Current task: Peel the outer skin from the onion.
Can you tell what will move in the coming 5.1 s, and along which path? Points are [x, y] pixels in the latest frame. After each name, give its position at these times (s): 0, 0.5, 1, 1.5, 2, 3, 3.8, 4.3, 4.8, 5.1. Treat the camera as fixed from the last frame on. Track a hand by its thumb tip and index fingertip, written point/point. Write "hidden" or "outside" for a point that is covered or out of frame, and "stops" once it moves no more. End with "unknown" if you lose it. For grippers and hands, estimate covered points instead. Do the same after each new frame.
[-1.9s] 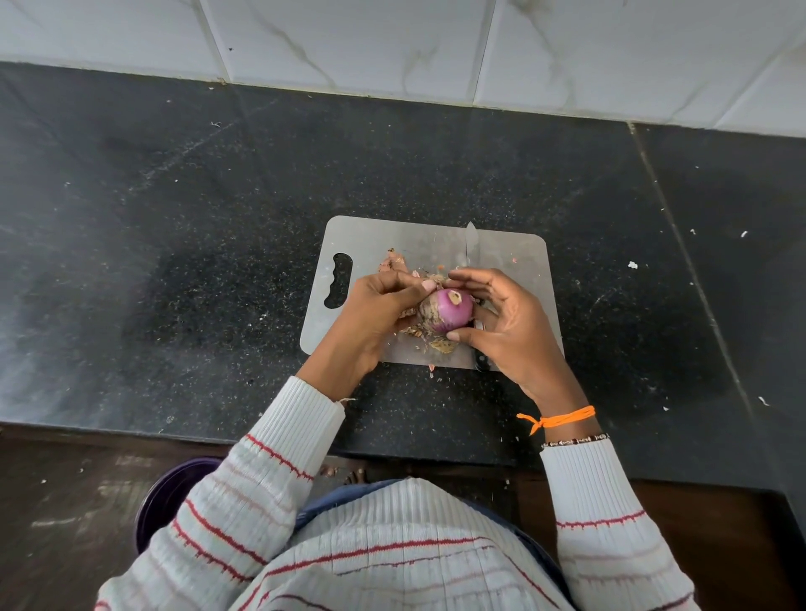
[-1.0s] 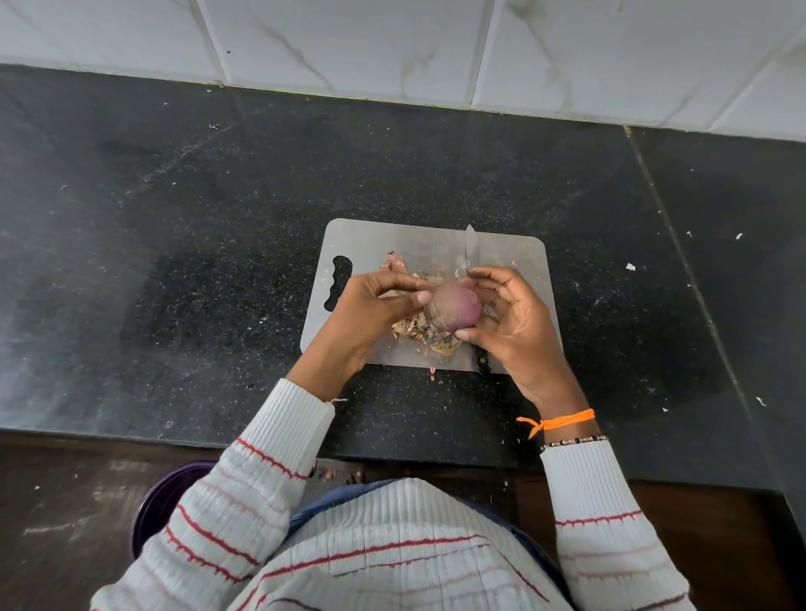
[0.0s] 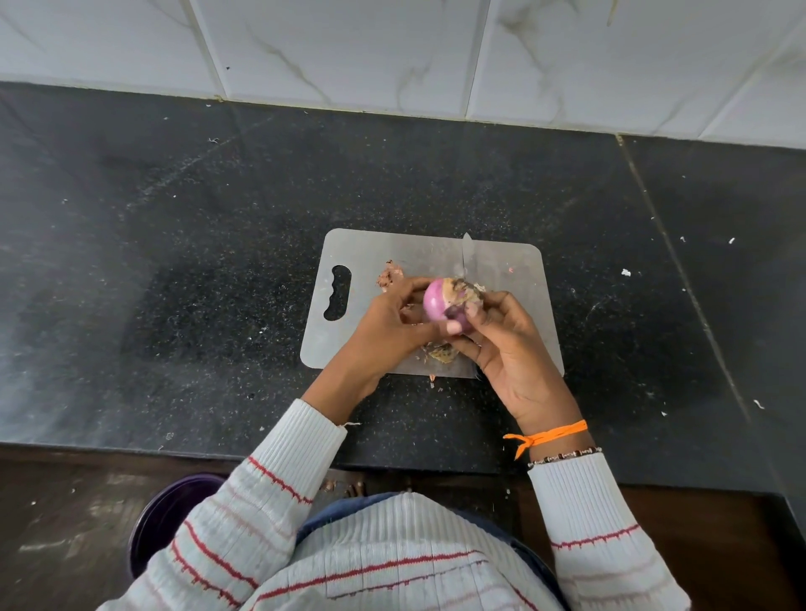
red onion: [450, 304] [453, 312] [452, 322] [455, 317] [443, 316] [446, 306] [451, 306] [450, 308] [454, 305] [452, 300]
left hand: [459, 327]/[448, 287] [456, 338]/[455, 289] [462, 348]/[462, 294] [464, 345]/[462, 288] [444, 311]/[445, 289] [421, 287]/[444, 276] [449, 284]/[460, 293] [425, 289]/[452, 292] [447, 282]/[464, 293] [426, 279]/[454, 291]
right hand: [470, 308]/[469, 298] [487, 295]/[482, 310] [469, 299]/[470, 304] [468, 298]/[467, 297] [447, 337]/[444, 290] [440, 334]/[456, 281] [439, 333]/[459, 283] [436, 341]/[449, 281] [435, 331]/[464, 291] [436, 326]/[469, 290]

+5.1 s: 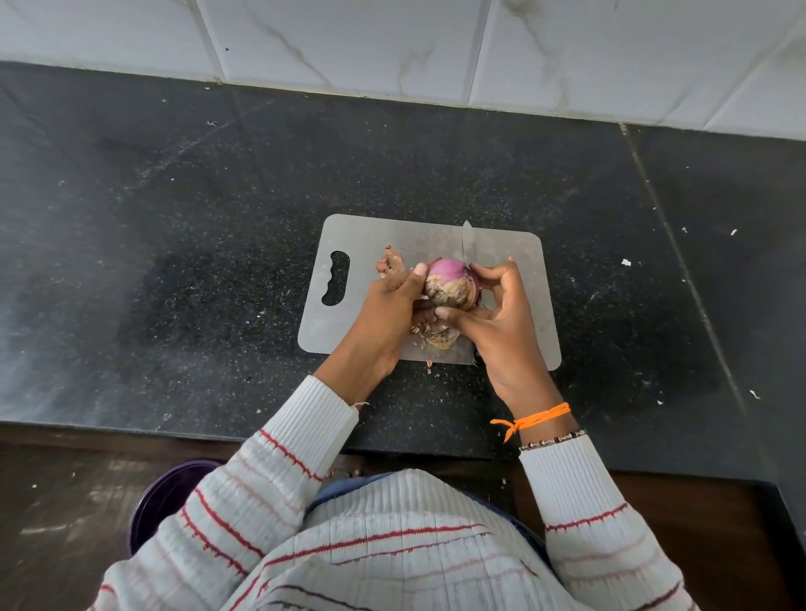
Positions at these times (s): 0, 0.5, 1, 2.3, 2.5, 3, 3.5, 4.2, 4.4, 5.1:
red onion: [450, 285] [457, 282] [458, 282] [450, 287] [447, 288] [455, 297] [439, 293] [431, 294] [434, 300] [435, 300]
left hand: [424, 263]/[452, 275] [440, 268]/[456, 271] [454, 272]/[462, 273] [458, 307]/[457, 255] [456, 309]/[455, 267] [461, 318]/[457, 275] [448, 318]/[446, 273] [453, 319]/[437, 269] [457, 325]/[442, 271] [457, 320]/[444, 282]
right hand: [433, 311]/[468, 275] [435, 310]/[474, 275] [440, 308]/[476, 273] [475, 275]/[450, 282] [451, 284]/[458, 262] [480, 265]/[470, 272] [449, 282]/[456, 270] [441, 284]/[442, 271] [446, 276]/[448, 280] [446, 272]/[444, 285]

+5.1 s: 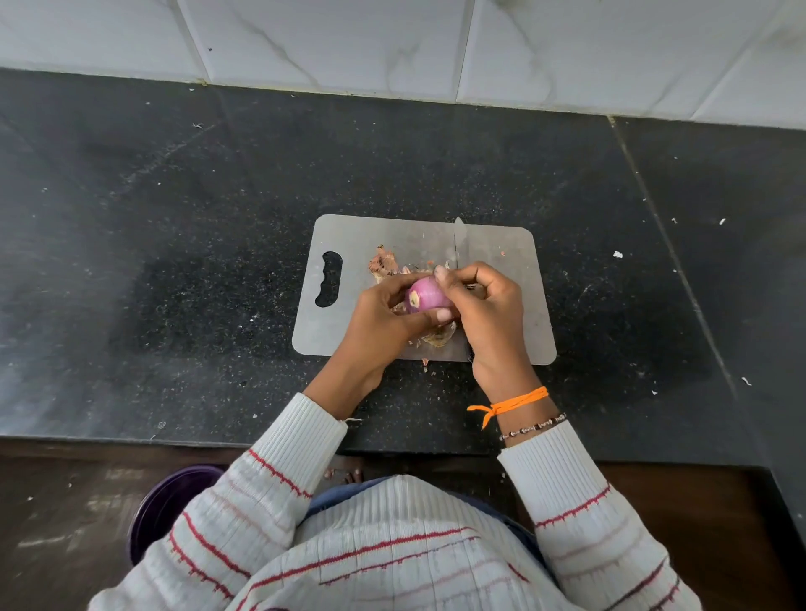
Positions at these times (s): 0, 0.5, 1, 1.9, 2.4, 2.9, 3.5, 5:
left hand: [451, 318]/[438, 279] [428, 293]/[444, 282] [424, 284]/[442, 281] [428, 280]/[443, 282] [445, 301]/[445, 277] [452, 314]/[442, 283] [456, 319]/[445, 275] [450, 333]/[442, 270]
right hand: [439, 270]/[438, 282] [442, 273]/[446, 273] [437, 281]/[445, 268] [458, 285]/[458, 276] [461, 269]/[461, 270] [464, 276]/[466, 275] [442, 282]/[456, 270] [479, 269]/[465, 266]

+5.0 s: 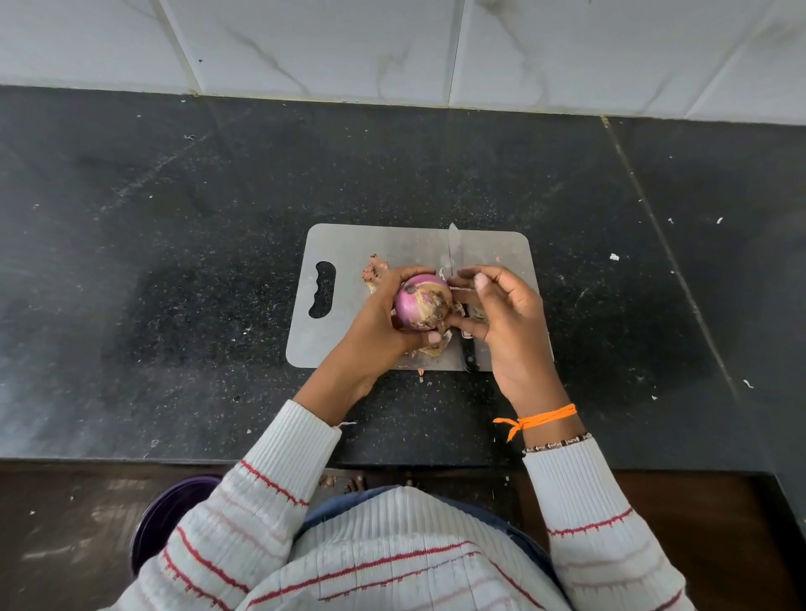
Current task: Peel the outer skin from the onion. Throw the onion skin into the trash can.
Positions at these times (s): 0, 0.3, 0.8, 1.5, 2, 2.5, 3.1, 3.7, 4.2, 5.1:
red onion: [423, 302] [437, 298] [463, 297] [506, 272] stops
black-handled knife: [456, 261] [456, 261] [456, 261] [456, 261] [457, 293] [438, 283] [484, 297] [462, 281] stops
bunch of onion skins: [427, 346] [427, 346] [427, 346] [427, 346] [427, 346] [427, 346] [421, 311] [413, 311] [402, 311] [402, 311]
left hand: [445, 343]/[435, 279] [440, 339]/[431, 267] [421, 290]/[432, 287] [436, 299]/[458, 296] [413, 320]/[433, 306] [415, 325]/[418, 307] [426, 332]/[421, 296] [402, 345]/[391, 301] [383, 343]/[371, 244] [376, 310]/[381, 316]
right hand: [472, 278]/[458, 275] [452, 285]/[444, 267] [494, 276]/[455, 289] [489, 278]/[526, 246] [444, 338]/[461, 305] [449, 309]/[447, 292] [491, 333]/[493, 302] [481, 306]/[488, 277] [409, 363]/[444, 275] [405, 316]/[408, 308]

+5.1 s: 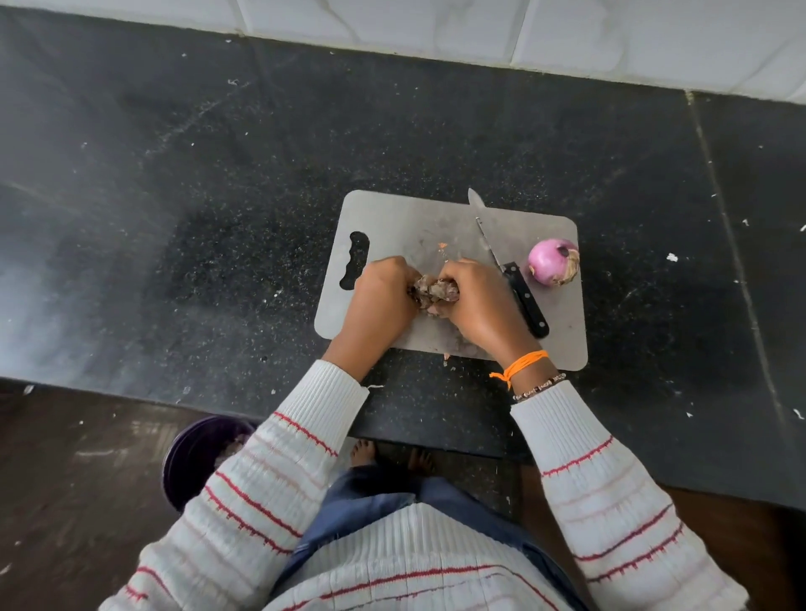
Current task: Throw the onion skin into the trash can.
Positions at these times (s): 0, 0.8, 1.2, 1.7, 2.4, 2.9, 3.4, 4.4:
bunch of onion skins: [433, 294] [165, 416] [114, 484] [215, 461] [233, 469] stops
left hand: [406, 289]/[411, 297] [111, 458]/[117, 443] [32, 530]/[26, 537] [176, 483]/[179, 478] [136, 504]/[137, 500] [122, 478]/[120, 479] [395, 353]/[399, 354] [416, 318]/[426, 310]
right hand: [435, 299]/[439, 291] [146, 429]/[137, 431] [68, 503]/[60, 504] [184, 473]/[185, 473] [155, 483]/[150, 484] [131, 465]/[120, 462] [424, 335]/[414, 330] [501, 337]/[459, 328]

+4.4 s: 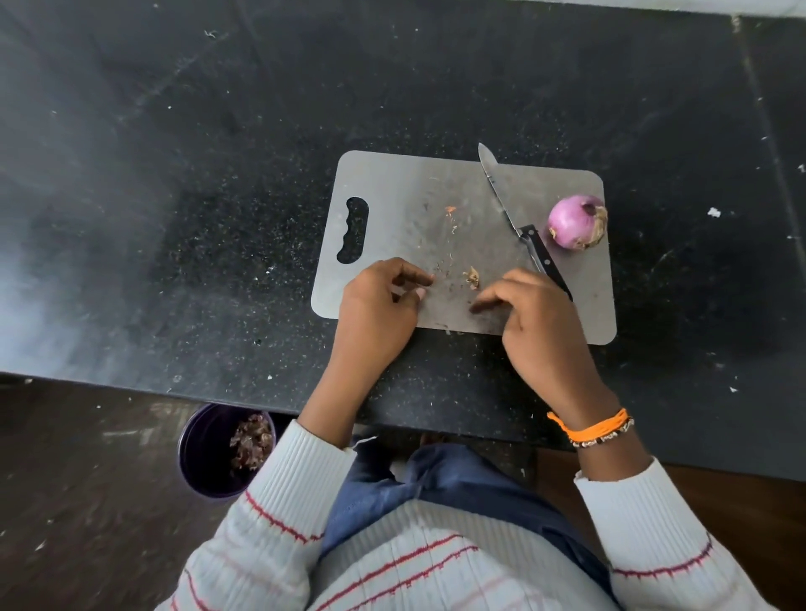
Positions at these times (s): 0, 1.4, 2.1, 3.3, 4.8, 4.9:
left hand: [423, 289]/[435, 280] [483, 287]/[460, 263] [440, 277]/[445, 251] [417, 306]/[435, 247] [399, 300]/[421, 272] [399, 299]/[421, 271]
right hand: [520, 308]/[472, 299] [565, 209]/[561, 177] [533, 240]/[533, 243] [470, 295]/[469, 239] [461, 295]/[455, 290] [461, 295]/[453, 292]

